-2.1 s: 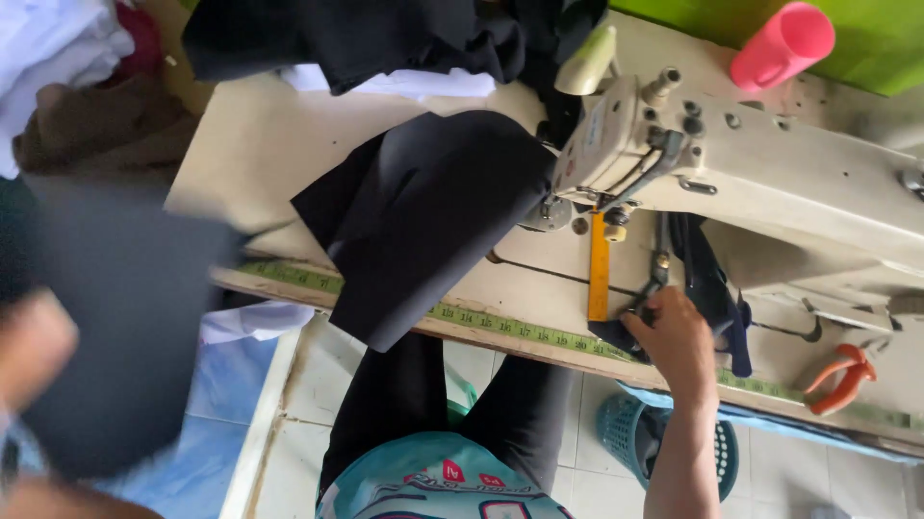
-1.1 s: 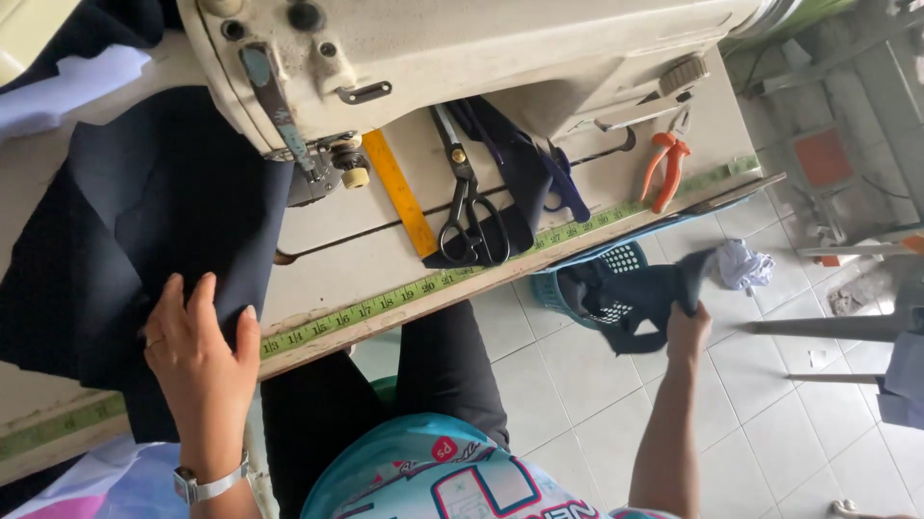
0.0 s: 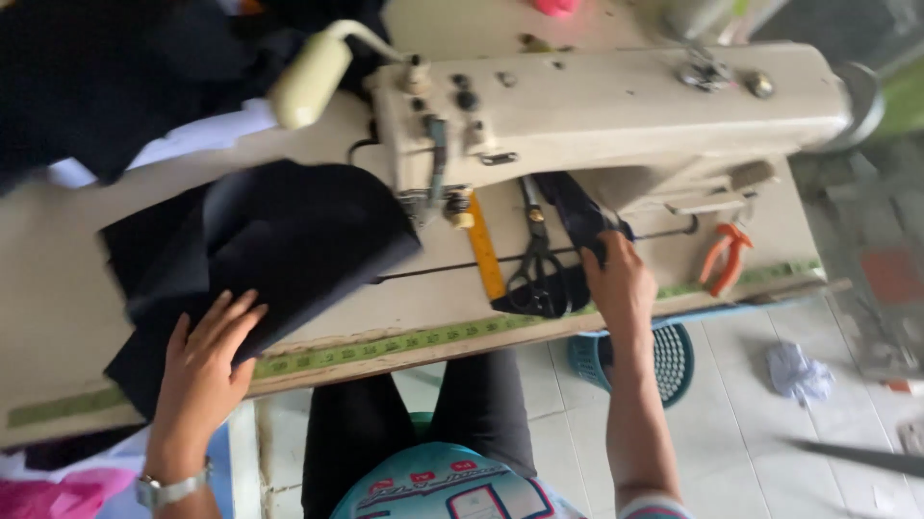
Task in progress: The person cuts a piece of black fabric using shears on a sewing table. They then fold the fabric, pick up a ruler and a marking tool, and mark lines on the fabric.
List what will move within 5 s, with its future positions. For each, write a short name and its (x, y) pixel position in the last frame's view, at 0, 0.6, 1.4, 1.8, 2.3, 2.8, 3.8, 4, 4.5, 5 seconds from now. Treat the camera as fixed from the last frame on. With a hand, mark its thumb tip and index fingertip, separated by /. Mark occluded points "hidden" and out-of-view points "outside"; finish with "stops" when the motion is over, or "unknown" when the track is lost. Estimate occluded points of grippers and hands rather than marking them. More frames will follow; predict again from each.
curved cut black fabric panel: (260, 259) (244, 292) (276, 287) (267, 285) (267, 277) (273, 274) (215, 319) (209, 319) (218, 329) (191, 363)
white tailor's chalk: hidden hidden hidden hidden hidden hidden (341, 278) (324, 290) (296, 260) hidden
left hand: (250, 362)/(262, 310) (220, 335)/(186, 301) (279, 321)/(270, 291) (285, 318)/(272, 286) (294, 310)/(283, 279) (298, 311)/(287, 277) (258, 351)/(240, 340) (257, 353)/(240, 340) (229, 342)/(209, 322) (188, 368)/(172, 348)
right hand: (588, 252)/(601, 240) (614, 244)/(613, 237) (508, 261)/(505, 256) (445, 196)/(444, 194) (414, 294)/(404, 272) (422, 278)/(427, 257) (315, 295)/(334, 278) (309, 293)/(319, 289) (262, 313)/(291, 264) (219, 372)/(212, 323)

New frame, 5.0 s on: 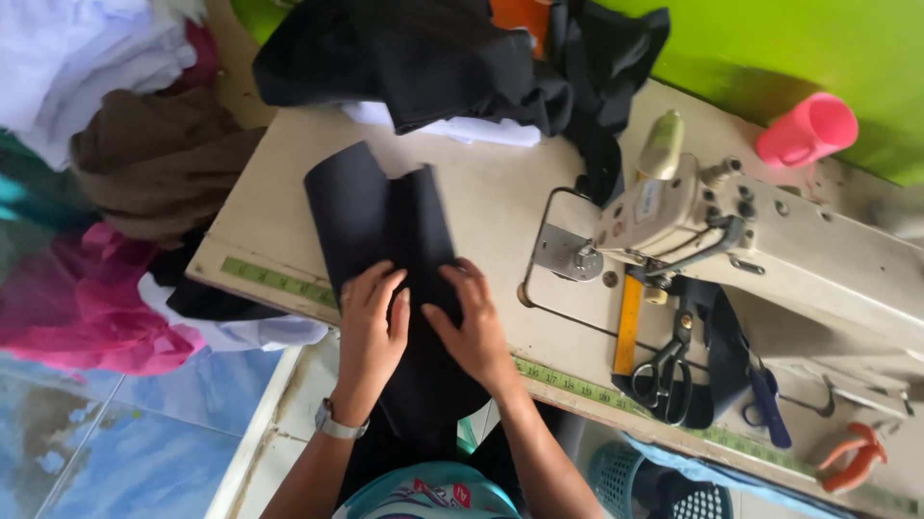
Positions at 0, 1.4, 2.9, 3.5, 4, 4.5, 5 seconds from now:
curved cut black fabric panel: (401, 288) (437, 254) (620, 185) stops
large black fabric piece: hidden hidden (471, 194) (521, 293) (560, 326) (485, 296) (487, 291)
left hand: (404, 292)/(401, 270) (447, 247)/(439, 233) (423, 333)/(476, 304) (561, 483)/(580, 436) (543, 260)/(543, 263) (374, 220)/(337, 197) (439, 253)/(448, 233)
right hand: (427, 308)/(441, 267) (524, 351)/(505, 335) (545, 350)/(537, 342) (582, 403)/(605, 363) (624, 408)/(635, 367) (620, 337)/(629, 294) (597, 321)/(616, 289)

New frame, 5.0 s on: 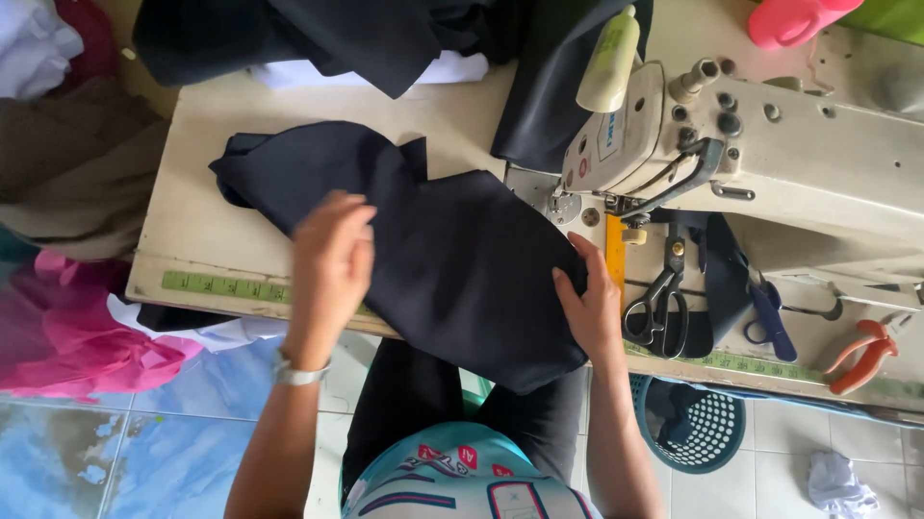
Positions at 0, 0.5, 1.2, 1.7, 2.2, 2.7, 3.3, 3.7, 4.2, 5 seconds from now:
large black fabric piece: (433, 259) (387, 239) (373, 241) (368, 236) (365, 231) (352, 233) (357, 235) (360, 236) (397, 261) (400, 257)
left hand: (364, 232)/(367, 208) (345, 248)/(325, 205) (512, 244)/(525, 227) (510, 241)/(507, 238) (512, 222)/(508, 221) (514, 218)/(518, 212) (515, 224)/(521, 215) (521, 240)/(521, 221) (386, 192)/(388, 170) (375, 187)/(362, 166)
right hand: (557, 270)/(572, 232) (562, 292)/(587, 252) (561, 290)/(586, 264) (551, 298)/(568, 273) (562, 259)/(579, 242) (549, 252)/(557, 251) (557, 254)/(580, 239) (558, 254)/(566, 251) (583, 254)/(584, 254) (591, 261)/(591, 265)

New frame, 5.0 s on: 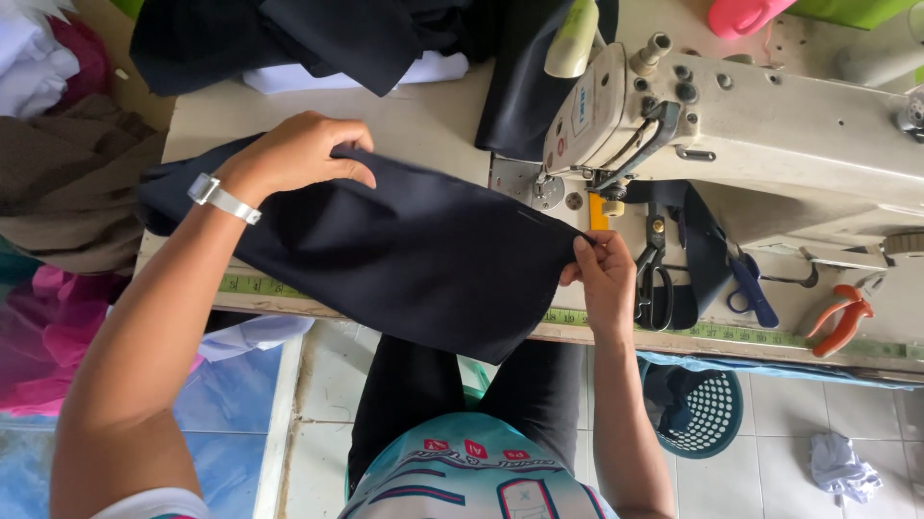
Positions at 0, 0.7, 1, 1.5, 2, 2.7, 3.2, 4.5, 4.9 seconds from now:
large black fabric piece: (397, 245) (393, 216) (328, 118) (395, 200) (415, 235) (415, 223) (415, 219) (371, 232) (371, 236)
left hand: (371, 180)/(357, 161) (263, 66)/(254, 88) outside/(140, 18) (214, 287)/(226, 277) (338, 330)/(337, 331) (284, 182)/(268, 170) (282, 173)/(270, 165) outside outside
right hand: (579, 240)/(579, 244) (575, 219)/(578, 215) outside/(588, 6) (541, 343)/(528, 325) (523, 299)/(518, 287) (405, 283)/(406, 235) (405, 284)/(404, 236) (412, 280)/(413, 235) (414, 277)/(415, 232)

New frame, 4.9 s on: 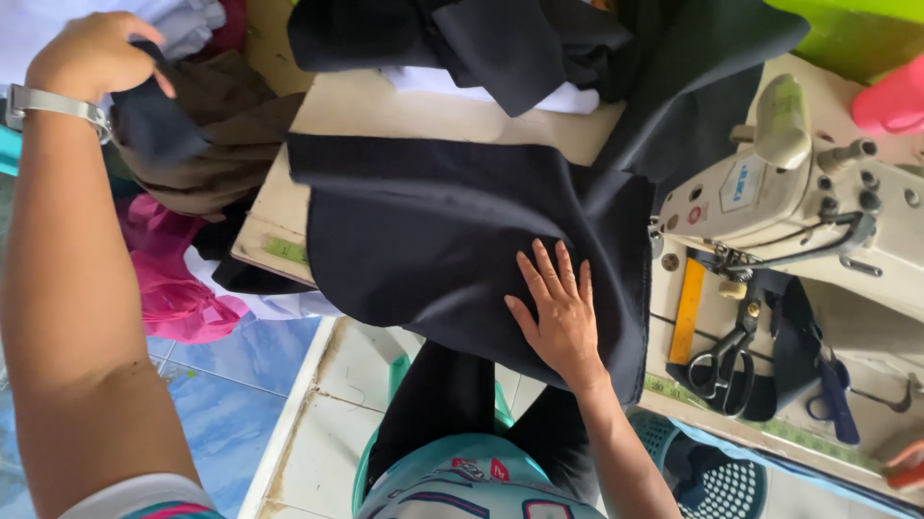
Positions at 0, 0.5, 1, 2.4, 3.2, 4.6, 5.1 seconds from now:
curved cut black fabric panel: (686, 79) (686, 79) (686, 79) (686, 79) (686, 79) (686, 79) (707, 74)
large black fabric piece: (469, 245) (476, 234) (468, 233) (452, 235) stops
crumpled black fabric piece: (505, 50) (505, 50) (505, 50) (503, 9) (483, 33) outside outside
left hand: (148, 75)/(160, 41) (312, 71)/(302, 20) (331, 155)/(309, 141) (326, 146)/(325, 116) (328, 143)/(330, 122) (327, 145)/(331, 126) (333, 144)/(339, 123)
right hand: (509, 298)/(521, 255) (508, 297)/(520, 254) (502, 298)/(515, 254) (504, 32)/(499, 26) outside/(494, 7) outside (635, 79)/(733, 58)

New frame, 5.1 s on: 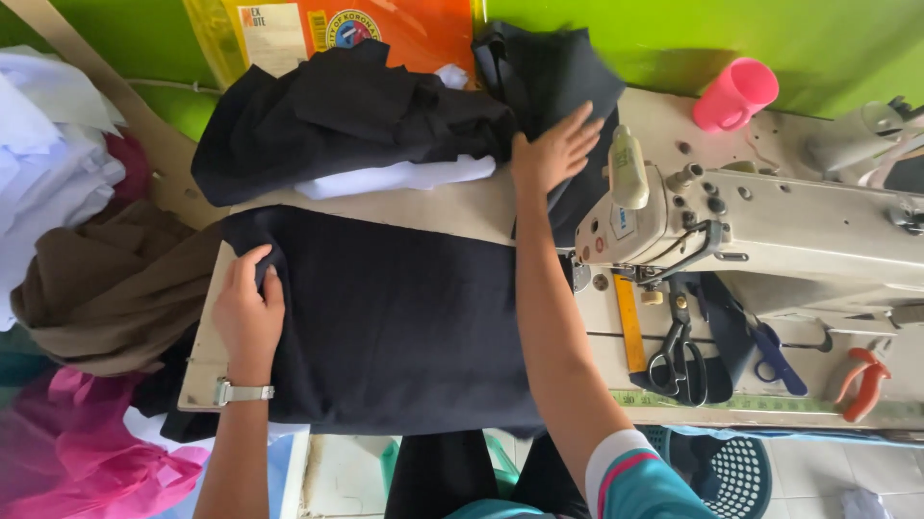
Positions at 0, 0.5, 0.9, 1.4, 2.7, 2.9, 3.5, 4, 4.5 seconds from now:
curved cut black fabric panel: (575, 123) (601, 100) (353, 47) (349, 93) stops
large black fabric piece: (397, 317) (396, 320) (400, 322) (408, 321) (371, 331) (378, 335) (233, 165) (408, 101) (395, 120)
long black fabric remnant: (502, 61) (502, 61) (502, 61) (532, 69) (457, 302) (475, 313) (569, 323) (576, 318) (599, 338)
left hand: (266, 269)/(266, 249) (267, 265)/(268, 247) (269, 266)/(268, 247) (270, 265)/(270, 246) (301, 280)/(287, 257) (351, 341)/(305, 273) outside/(103, 36) (410, 130)/(382, 82) (418, 175)/(422, 180)
right hand: (520, 138)/(589, 107) (584, 115)/(603, 100) (394, 82)/(357, 54) (499, 84)/(486, 77) (453, 424)/(434, 423) (496, 420)/(479, 415) (615, 386)/(599, 375) (614, 384)/(599, 375) (638, 433)/(636, 411)

